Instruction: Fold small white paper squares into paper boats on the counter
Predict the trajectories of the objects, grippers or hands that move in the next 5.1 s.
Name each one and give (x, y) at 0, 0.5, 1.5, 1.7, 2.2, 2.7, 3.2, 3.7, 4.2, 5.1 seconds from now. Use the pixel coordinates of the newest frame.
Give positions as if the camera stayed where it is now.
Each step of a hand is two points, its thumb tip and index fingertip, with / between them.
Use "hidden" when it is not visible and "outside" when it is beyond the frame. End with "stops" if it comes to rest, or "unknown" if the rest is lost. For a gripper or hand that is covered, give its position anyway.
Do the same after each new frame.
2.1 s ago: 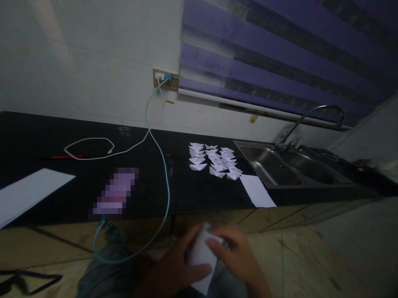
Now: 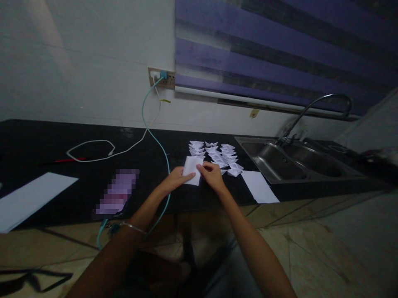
left hand: (198, 175)/(195, 175) (199, 176)/(197, 176) (198, 173)/(194, 176) (197, 173)/(192, 178) (192, 165)/(189, 180) (193, 167)/(188, 185) (194, 167)/(191, 177) (190, 163)/(189, 179) (186, 162)/(188, 174) (195, 171)/(193, 178)

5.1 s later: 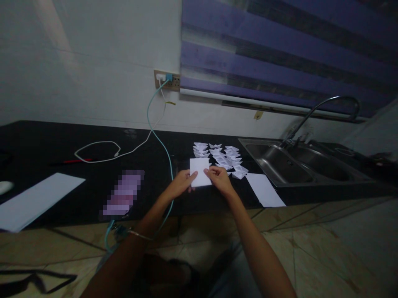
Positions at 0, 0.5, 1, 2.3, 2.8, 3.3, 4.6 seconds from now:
small white paper sheet: (200, 172) (199, 173) (200, 176) (200, 173) (200, 171) (201, 175) (205, 190)
left hand: (201, 173)/(198, 180) (194, 173)/(194, 168) (191, 168)/(197, 168) (201, 173)/(194, 192) (198, 169)/(195, 189) (199, 172)/(194, 189) (201, 186)/(198, 195)
right hand: (205, 170)/(210, 177) (204, 173)/(205, 178) (208, 175)/(203, 171) (205, 175)/(204, 167) (205, 172)/(204, 181) (204, 172)/(203, 175) (199, 178)/(199, 181)

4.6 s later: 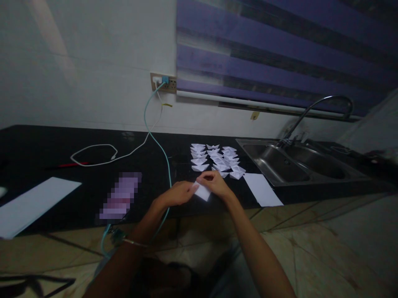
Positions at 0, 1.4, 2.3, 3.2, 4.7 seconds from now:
small white paper sheet: (202, 191) (197, 182) (194, 177) stops
left hand: (198, 187)/(195, 196) (191, 173)/(190, 184) (193, 175)/(191, 172) (198, 185)/(198, 180) (198, 183)/(197, 189)

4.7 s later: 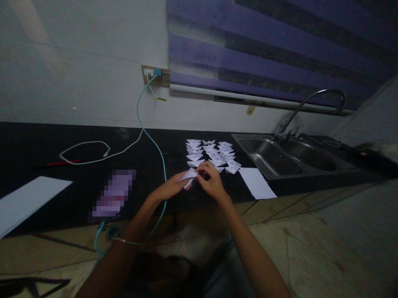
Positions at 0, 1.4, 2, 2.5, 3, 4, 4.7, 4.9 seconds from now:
left hand: (193, 179)/(192, 185) (192, 174)/(190, 168) (189, 175)/(188, 171) (189, 173)/(188, 171) (186, 174)/(188, 174) (191, 175)/(190, 171) (188, 173)/(188, 171) (189, 173)/(185, 171)
right hand: (198, 174)/(195, 172) (194, 175)/(190, 173) (192, 177)/(189, 176) (193, 178)/(190, 176) (193, 179)/(189, 177) (199, 172)/(198, 174) (195, 173)/(196, 174) (195, 175)/(203, 164)

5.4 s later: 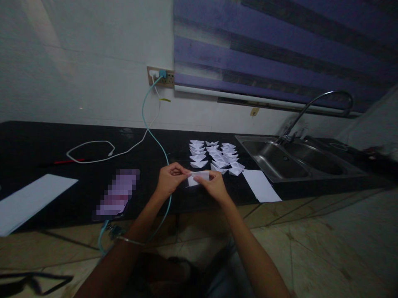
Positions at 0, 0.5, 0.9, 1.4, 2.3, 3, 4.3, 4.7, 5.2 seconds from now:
left hand: (193, 174)/(185, 174) (190, 170)/(184, 170) (192, 173)/(193, 169) (191, 172)/(192, 169) (193, 175)/(194, 171) (195, 176)/(198, 173) (191, 174)/(191, 172) (189, 177)/(190, 177) (195, 171)/(192, 185)
right hand: (196, 178)/(196, 178) (198, 175)/(196, 176) (204, 175)/(199, 169) (204, 178)/(199, 172) (202, 178)/(199, 170) (203, 177)/(200, 176) (201, 179)/(197, 174) (201, 180)/(197, 177) (201, 180)/(196, 178)

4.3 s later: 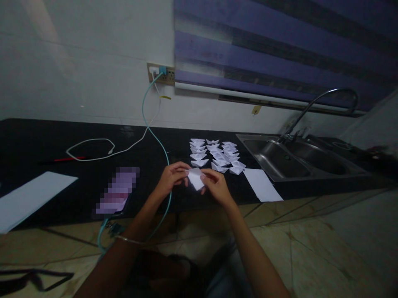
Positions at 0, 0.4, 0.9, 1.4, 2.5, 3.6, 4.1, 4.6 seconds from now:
left hand: (191, 173)/(191, 170) (189, 175)/(190, 175) (195, 170)/(192, 184) (193, 173)/(187, 188) (196, 175)/(195, 175) (199, 178)/(197, 192) (201, 181)/(194, 192) (202, 185)/(195, 194)

